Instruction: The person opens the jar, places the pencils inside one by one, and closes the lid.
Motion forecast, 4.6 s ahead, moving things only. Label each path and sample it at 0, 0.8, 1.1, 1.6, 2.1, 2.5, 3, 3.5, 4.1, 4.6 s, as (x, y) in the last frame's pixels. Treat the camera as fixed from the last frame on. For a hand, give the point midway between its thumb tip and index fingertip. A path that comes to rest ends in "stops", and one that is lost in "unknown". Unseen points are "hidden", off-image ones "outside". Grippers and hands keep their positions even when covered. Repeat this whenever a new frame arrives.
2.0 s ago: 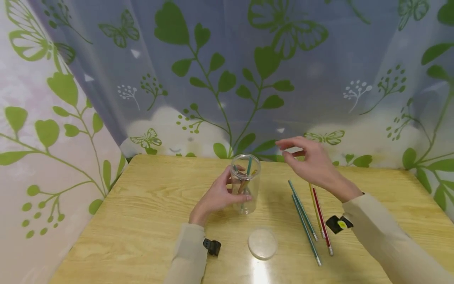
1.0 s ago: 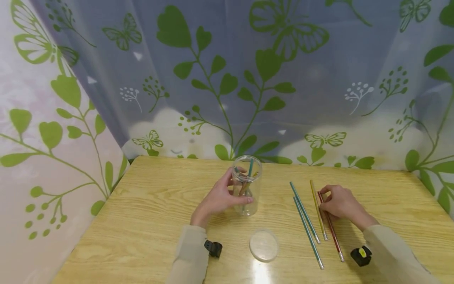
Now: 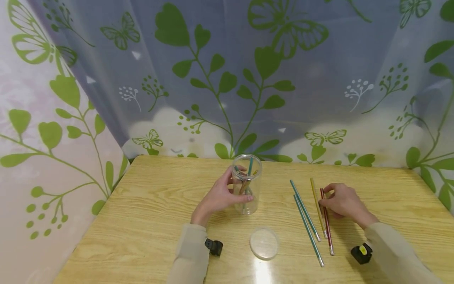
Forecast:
red pencil: (327, 221) (336, 203) (335, 189) (329, 159) (318, 136) (301, 128) (285, 127) (262, 131) (248, 140) (247, 154)
right hand: (317, 194) (327, 174) (332, 161) (335, 138) (331, 119) (312, 112) (294, 109) (268, 114) (248, 120) (244, 135)

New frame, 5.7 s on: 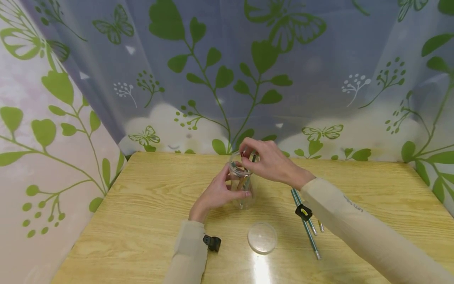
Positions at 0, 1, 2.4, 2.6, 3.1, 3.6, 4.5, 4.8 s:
yellow pencil: (321, 225) (321, 225) (321, 225) (321, 225) (321, 225) (321, 225) (315, 203) (317, 203)
right hand: (241, 157) (240, 157) (243, 153) (253, 153) (275, 160) (295, 168) (307, 181) (309, 183)

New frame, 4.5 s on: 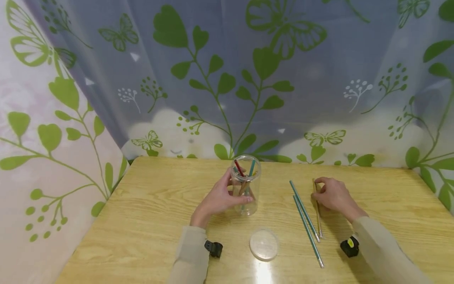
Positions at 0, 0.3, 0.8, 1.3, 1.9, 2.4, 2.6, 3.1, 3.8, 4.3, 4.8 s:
yellow pencil: (317, 208) (320, 210) (323, 211) (325, 203) (327, 196) (326, 179) (325, 172) (318, 150) (302, 129) (275, 134) (256, 146)
right hand: (310, 186) (311, 188) (314, 186) (317, 177) (324, 165) (327, 152) (326, 145) (324, 127) (313, 108) (285, 115) (262, 129)

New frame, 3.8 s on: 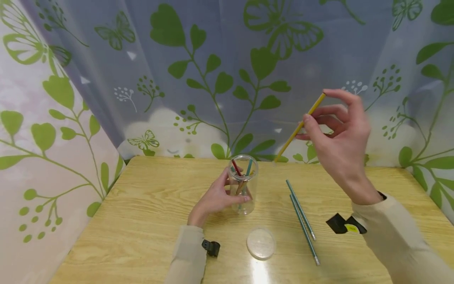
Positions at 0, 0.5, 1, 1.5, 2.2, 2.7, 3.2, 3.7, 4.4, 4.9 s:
yellow pencil: (299, 129) (272, 134) (253, 146) (252, 160) (250, 175) (247, 180) stops
right hand: (310, 108) (282, 115) (259, 128) (252, 139) (248, 154) (246, 162) (244, 161) (257, 158) (287, 180) (287, 183)

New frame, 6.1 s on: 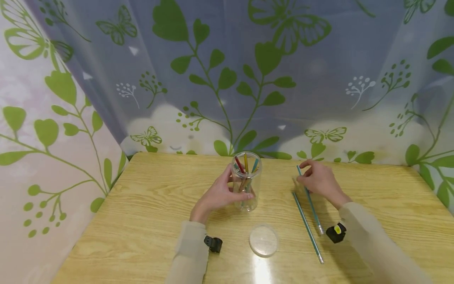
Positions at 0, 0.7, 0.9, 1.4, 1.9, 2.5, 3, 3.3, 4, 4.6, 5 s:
teal pencil: (310, 200) (307, 172) (306, 163) (299, 139) (285, 122) (265, 131) (256, 154) (253, 167) (251, 179) (248, 182) (246, 183)
right hand: (294, 171) (301, 142) (302, 133) (300, 109) (291, 95) (268, 103) (254, 130) (250, 145) (250, 161) (248, 161) (244, 163)

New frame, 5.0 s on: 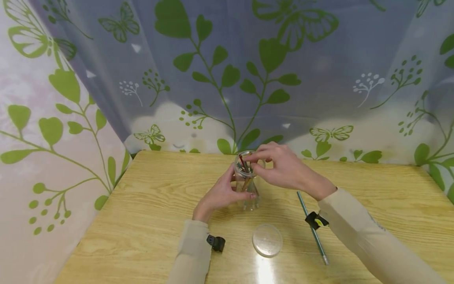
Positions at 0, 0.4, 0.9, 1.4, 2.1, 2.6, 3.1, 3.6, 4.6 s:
teal pencil: (312, 227) (312, 227) (312, 227) (312, 227) (312, 227) (312, 228) (317, 225) (321, 202) (317, 159)
right hand: (248, 162) (250, 160) (279, 161) (295, 179) (297, 198) (295, 198) (300, 192) (315, 169) (322, 133)

